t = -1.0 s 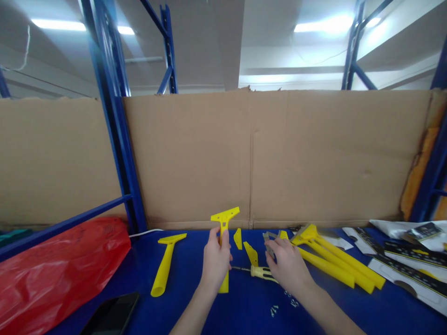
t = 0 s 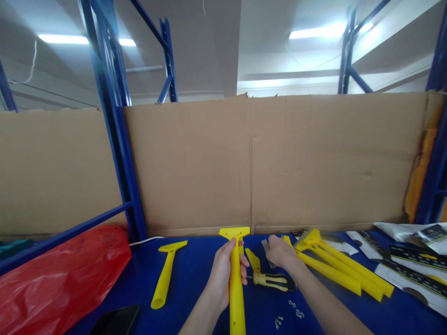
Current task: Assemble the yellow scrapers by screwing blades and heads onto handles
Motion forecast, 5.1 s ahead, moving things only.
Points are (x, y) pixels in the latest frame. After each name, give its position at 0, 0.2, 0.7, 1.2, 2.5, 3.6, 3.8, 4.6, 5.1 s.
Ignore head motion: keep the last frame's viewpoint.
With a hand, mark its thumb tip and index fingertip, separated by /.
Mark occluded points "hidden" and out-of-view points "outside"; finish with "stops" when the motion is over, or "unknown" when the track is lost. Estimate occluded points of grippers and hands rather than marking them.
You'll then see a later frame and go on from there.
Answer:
yellow scraper handle: (235, 270) (236, 272) (244, 279) (248, 283) (257, 285) (264, 285) (265, 281) (277, 271) (278, 270)
metal scraper blade: (268, 252) (267, 251) (273, 243) (262, 245) (255, 249) (256, 245) (250, 239) (261, 230) (263, 228)
yellow head cover plate: (253, 260) (253, 260) (253, 260) hidden hidden hidden hidden (252, 257) (246, 268)
left hand: (234, 238)/(242, 243) (237, 242)/(237, 244) (248, 251)/(250, 250) (255, 254)/(257, 253) (252, 245)/(255, 251) (245, 242)/(248, 247) (239, 242)/(243, 245) (258, 268)/(265, 268) (248, 272)/(249, 265)
right hand: (262, 248)/(264, 242) (263, 245)/(265, 243) (273, 243)/(274, 246) (266, 243)/(269, 250) (261, 246)/(263, 256) (266, 242)/(271, 251) (257, 250)/(257, 262) (267, 245)/(266, 252) (267, 245)/(268, 253)

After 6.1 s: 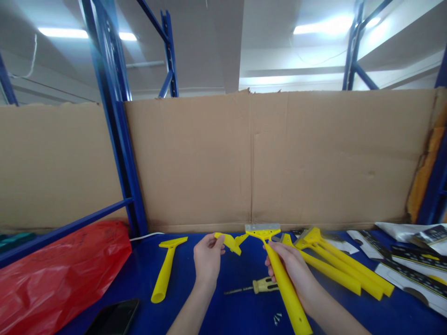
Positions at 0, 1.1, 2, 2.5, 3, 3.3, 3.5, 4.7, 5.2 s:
yellow scraper handle: (277, 268) (275, 275) (271, 277) (269, 281) stops
metal scraper blade: (263, 227) (258, 231) (259, 232) (245, 236) (245, 237) (247, 235) (248, 235) (251, 236) (256, 239)
yellow head cover plate: (228, 242) (227, 234) (250, 232) (253, 238) (254, 239) (255, 239) (255, 239) (253, 244) (257, 246)
left hand: (226, 233)/(222, 236) (227, 226)/(227, 227) (239, 235)/(239, 237) (239, 239)/(241, 244) (239, 239)/(242, 239) (242, 241)/(248, 240) (243, 241)/(247, 240) (246, 247)/(247, 238) (256, 250)/(251, 240)
right hand: (266, 243)/(268, 250) (263, 246)/(265, 258) (256, 249)/(259, 260) (253, 252)/(255, 264) (253, 252)/(255, 264) (254, 251)/(256, 263) (254, 250)/(256, 262) (255, 250)/(259, 265) (256, 246)/(258, 263)

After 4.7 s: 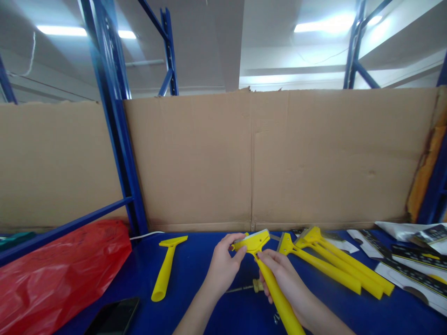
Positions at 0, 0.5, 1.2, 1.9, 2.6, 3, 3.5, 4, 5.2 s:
yellow scraper handle: (270, 281) (272, 282) (271, 282) (270, 283) (272, 282) (275, 277) (282, 276) (290, 270) (294, 269)
metal scraper blade: (251, 235) (256, 238) (255, 238) (255, 238) (260, 236) (263, 233) (270, 231) (278, 225) (280, 224)
yellow head cover plate: (253, 243) (257, 245) (256, 245) (256, 245) (260, 244) (262, 240) (270, 237) (278, 231) (279, 229)
left hand: (246, 246)/(247, 237) (256, 250)/(251, 239) (254, 246)/(250, 238) (255, 248)/(251, 239) (247, 236)/(247, 235) (244, 233)/(242, 247) (271, 305)/(282, 315) (291, 320)/(300, 317) (288, 310)/(290, 319)
right hand: (255, 249)/(259, 264) (256, 245)/(258, 262) (256, 246)/(257, 262) (256, 247)/(257, 263) (259, 245)/(258, 260) (262, 241)/(263, 256) (269, 239)/(269, 253) (276, 234)/(276, 245) (278, 233)/(278, 244)

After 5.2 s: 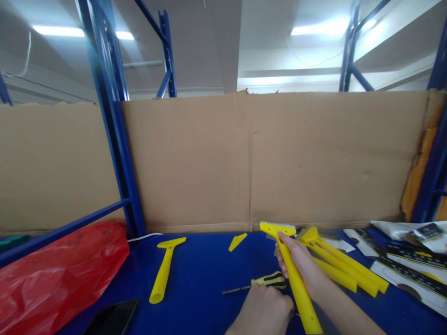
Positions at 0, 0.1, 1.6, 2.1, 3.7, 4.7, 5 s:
yellow scraper handle: (292, 269) (290, 270) (274, 280) (274, 282) (291, 274) (229, 213) (228, 213)
metal scraper blade: (278, 224) (276, 225) (259, 235) (258, 237) hidden (248, 236) (248, 236)
yellow head cover plate: (277, 230) (276, 231) (260, 244) (260, 245) (262, 246) (244, 234) (244, 233)
left hand: (286, 310)/(288, 319) (284, 310)/(285, 316) (244, 242)/(246, 248) (243, 246)/(247, 251) (246, 255)/(257, 249) (246, 244)/(241, 243) (248, 244)/(241, 243)
right hand: (276, 233)/(275, 244) (274, 234)/(274, 245) (258, 246)/(259, 262) (257, 247)/(260, 262) unknown

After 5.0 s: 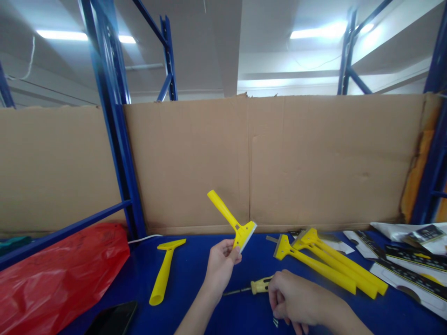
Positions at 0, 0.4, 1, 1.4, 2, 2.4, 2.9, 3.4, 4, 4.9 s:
yellow scraper handle: (228, 215) (228, 216) (231, 216) (233, 217) (248, 218) (257, 221) (249, 220) (231, 221) (223, 219) (226, 218)
yellow head cover plate: (244, 234) (244, 235) (248, 239) (249, 240) (260, 245) (264, 248) (265, 246) (246, 241) (239, 239) (240, 240)
yellow and black screwdriver: (260, 286) (260, 286) (260, 286) (260, 286) (260, 286) (260, 286) (260, 286) (260, 286) (273, 240) (267, 249)
small metal screw: hidden hidden hidden (265, 313) (257, 258) (257, 260) (260, 254) hidden hidden (240, 246)
left hand: (247, 245)/(241, 245) (248, 246)/(241, 245) (251, 248)/(243, 248) (253, 251)/(245, 249) (254, 259)/(254, 258) (256, 259)/(259, 263) (265, 260)/(260, 262) (243, 251)/(243, 249) (241, 247)/(238, 247) (242, 249)/(239, 249)
right hand: (282, 313)/(280, 318) (283, 312)/(282, 318) (278, 317)/(278, 325) (273, 314)/(272, 325) (256, 258)/(256, 266) (257, 257)/(255, 267) (262, 252)/(263, 262) (278, 293)/(270, 284) (280, 241)/(281, 239) (273, 247)/(274, 248)

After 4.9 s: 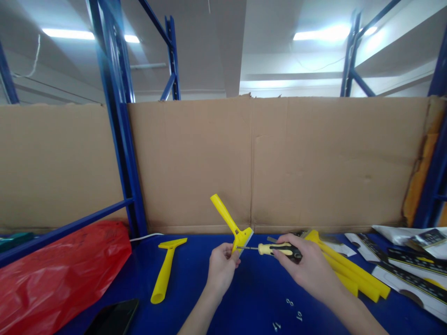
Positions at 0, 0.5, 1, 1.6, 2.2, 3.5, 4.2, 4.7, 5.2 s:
left hand: (244, 249)/(240, 249) (235, 252)/(237, 252) (236, 252)/(238, 252) (231, 250)/(235, 249) stops
right hand: (276, 248)/(276, 248) (277, 254)/(272, 249) (278, 246)/(275, 239) (277, 240)/(275, 239) (276, 246)/(273, 233) (276, 242)/(276, 228) (278, 245)/(273, 233) (276, 244)/(272, 236) (278, 240)/(274, 233)

